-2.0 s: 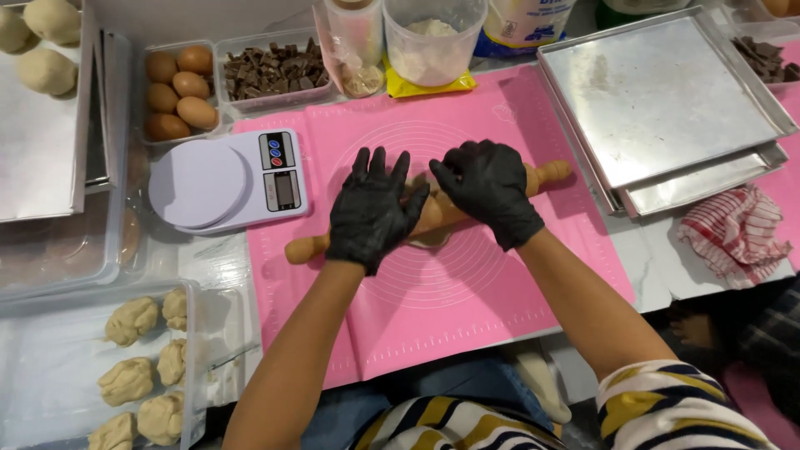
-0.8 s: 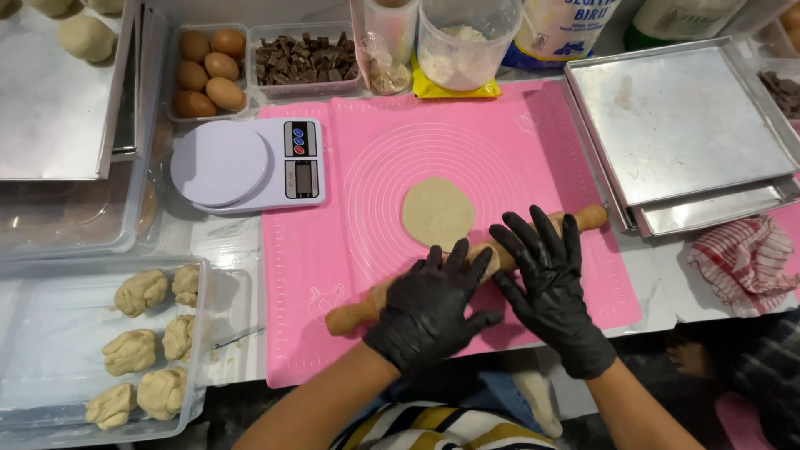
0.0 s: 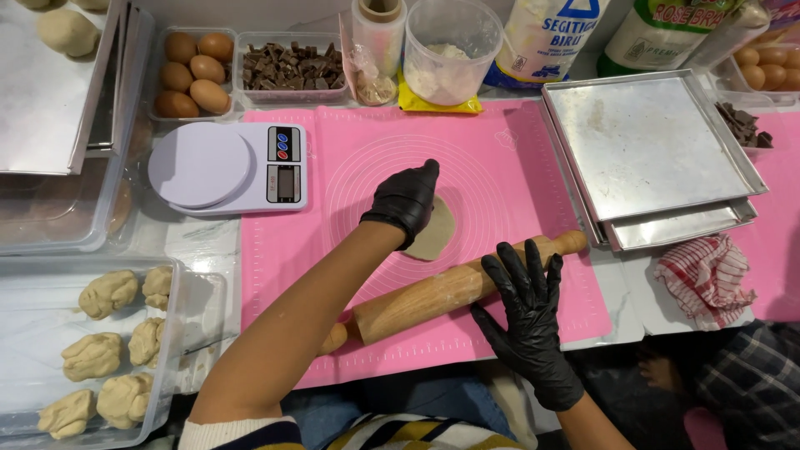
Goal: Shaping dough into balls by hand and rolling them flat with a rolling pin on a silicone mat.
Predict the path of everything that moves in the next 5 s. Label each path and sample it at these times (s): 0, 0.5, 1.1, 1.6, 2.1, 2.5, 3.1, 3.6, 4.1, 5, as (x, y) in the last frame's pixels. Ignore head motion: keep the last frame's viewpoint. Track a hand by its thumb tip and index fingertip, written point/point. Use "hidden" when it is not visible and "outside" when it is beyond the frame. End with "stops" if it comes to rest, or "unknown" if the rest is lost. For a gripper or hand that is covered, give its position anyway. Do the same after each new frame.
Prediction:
wooden rolling pin: (450, 290) (448, 292) (435, 229) (421, 204) (426, 211) (430, 230) (416, 191) (424, 211) (433, 233) (458, 293)
flattened dough disc: (425, 225) (431, 203) stops
left hand: (449, 185)/(438, 171) (401, 216)/(385, 194) (397, 275)/(412, 214) (419, 199)/(410, 164) (424, 189)/(401, 154) (440, 220)/(420, 172) (378, 139)/(380, 108) (412, 183)/(388, 153) (446, 224)/(425, 179) (449, 185)/(437, 168)
right hand: (473, 303)/(489, 257) (473, 302)/(487, 258) (462, 243)/(457, 187) (436, 163)/(435, 150) (433, 159)/(426, 130) (456, 186)/(444, 167) (428, 117)/(436, 129) (426, 153)/(430, 119) (453, 191)/(451, 161) (498, 293)/(522, 255)

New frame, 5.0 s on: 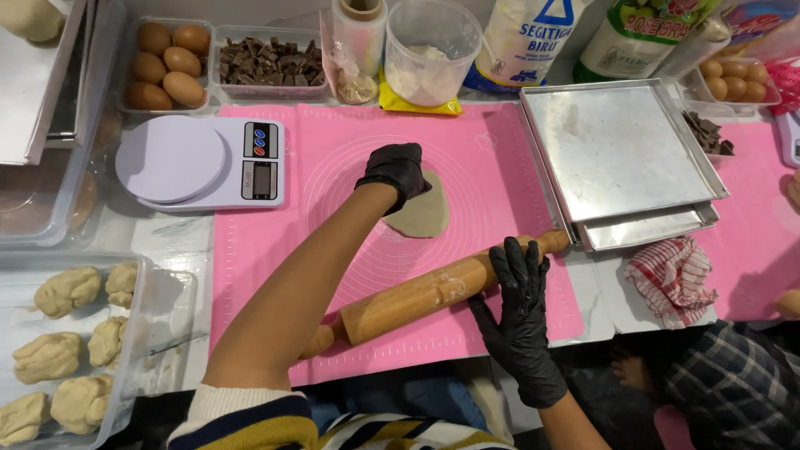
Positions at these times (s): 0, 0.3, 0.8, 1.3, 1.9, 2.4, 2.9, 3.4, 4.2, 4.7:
wooden rolling pin: (435, 291) (434, 291) (435, 291) (413, 241) (393, 211) (390, 217) (396, 241) (380, 200) (406, 234) (417, 212)
left hand: (429, 184)/(417, 168) (427, 180)/(421, 179) (398, 279)/(390, 229) (369, 283)/(385, 224) (363, 244)/(354, 187) (381, 258)/(346, 188) (407, 317)/(362, 236) (374, 232)/(340, 162) (369, 263)/(366, 206) (407, 182)/(382, 188)
right hand: (475, 291)/(498, 252) (476, 291)/(499, 252) (467, 298)/(484, 245) (451, 258)/(452, 203) (414, 175)/(423, 172) (415, 173)/(408, 152) (443, 202)/(424, 180) (391, 140)/(410, 153) (423, 256)/(435, 202) (439, 183)/(457, 196)

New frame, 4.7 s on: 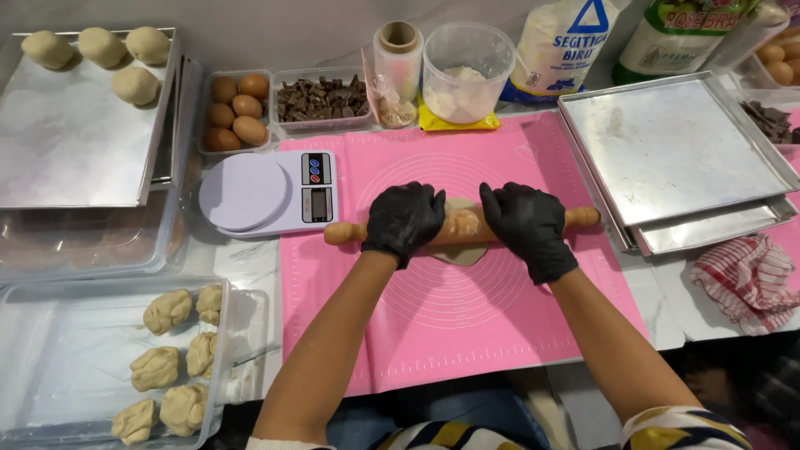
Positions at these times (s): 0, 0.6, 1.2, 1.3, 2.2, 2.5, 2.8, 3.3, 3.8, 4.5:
left hand: (450, 197)/(426, 205) (443, 206)/(425, 218) (435, 203)/(420, 218) (435, 204)/(420, 218) (437, 208)/(422, 221) (441, 203)/(421, 215) (441, 203)/(421, 214) (439, 203)/(424, 216) (432, 209)/(419, 223) (438, 190)/(423, 206)

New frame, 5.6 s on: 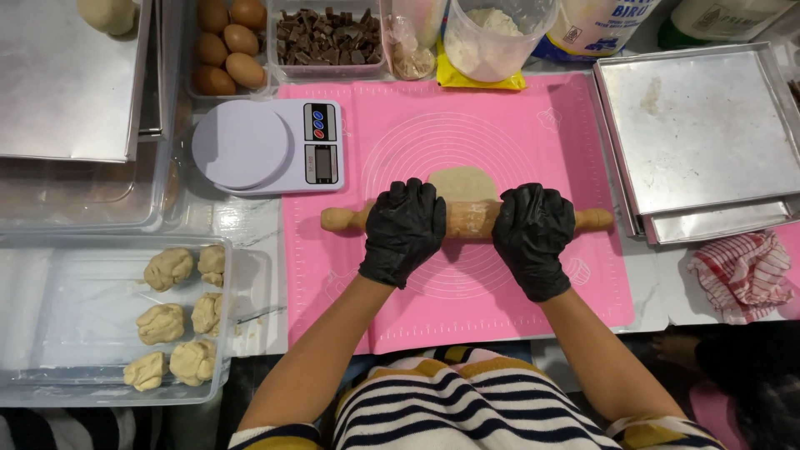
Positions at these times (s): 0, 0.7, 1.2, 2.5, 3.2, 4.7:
wooden rolling pin: (466, 220) (461, 211) (456, 215) (462, 217) (467, 198) (465, 183)
left hand: (440, 198)/(421, 210) (441, 190)/(420, 202) (436, 198)/(414, 208) (447, 240)/(426, 201) (452, 172)/(427, 175) (426, 152)/(417, 162)
right hand: (493, 203)/(505, 213) (496, 185)/(503, 185) (492, 188)/(497, 180) (469, 234)/(494, 201) (478, 163)/(503, 182) (478, 133)/(495, 151)

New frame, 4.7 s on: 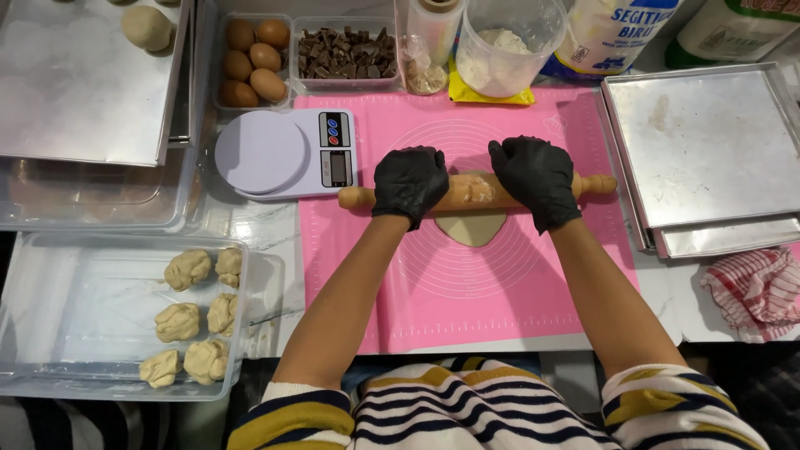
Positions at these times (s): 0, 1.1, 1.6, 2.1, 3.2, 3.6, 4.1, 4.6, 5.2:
wooden rolling pin: (478, 193) (475, 217) (475, 218) (496, 189) (482, 197) (485, 195) (496, 188) (499, 195) (498, 196)
left hand: (440, 161)/(431, 171) (435, 196)/(429, 188) (429, 190)/(423, 181) (406, 176)/(408, 147) (422, 184)/(432, 170) (394, 168)/(391, 148) (395, 164)/(401, 149) (405, 179)/(415, 160) (430, 181)/(444, 163)
right hand: (491, 144)/(507, 162) (472, 243)/(495, 196) (471, 242)/(492, 195) (491, 228)/(524, 189) (471, 222)/(507, 196) (487, 231)/(503, 172) (495, 219)/(514, 181) (492, 223)/(506, 181) (494, 218)/(508, 169)

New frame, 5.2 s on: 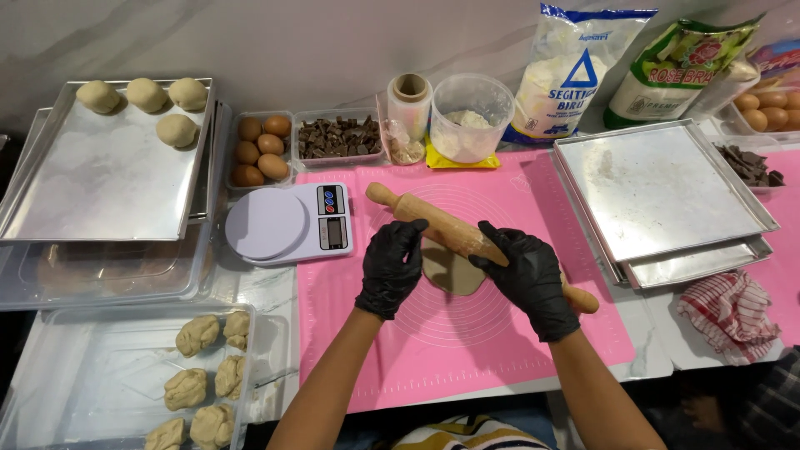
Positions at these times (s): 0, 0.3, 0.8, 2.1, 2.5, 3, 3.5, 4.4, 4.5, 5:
wooden rolling pin: (476, 245) (475, 247) (478, 239) (478, 234) (478, 235) (463, 270) (475, 232) (462, 271) (464, 268) (473, 227)
left hand: (416, 237)/(426, 220) (429, 217)/(430, 207) (453, 207)/(440, 201) (461, 188)/(452, 183) (463, 190)/(452, 167) (445, 249)/(439, 206) (462, 188)/(453, 179) (435, 257)/(437, 222) (438, 252)/(438, 218) (454, 184)/(438, 189)
right hand: (476, 264)/(482, 221) (499, 238)/(502, 234) (504, 243)/(511, 225) (500, 207)/(520, 225) (499, 203)/(508, 193) (469, 291)/(479, 245) (490, 203)/(501, 182) (468, 291)/(484, 247) (465, 287)/(485, 242) (484, 192)/(510, 207)

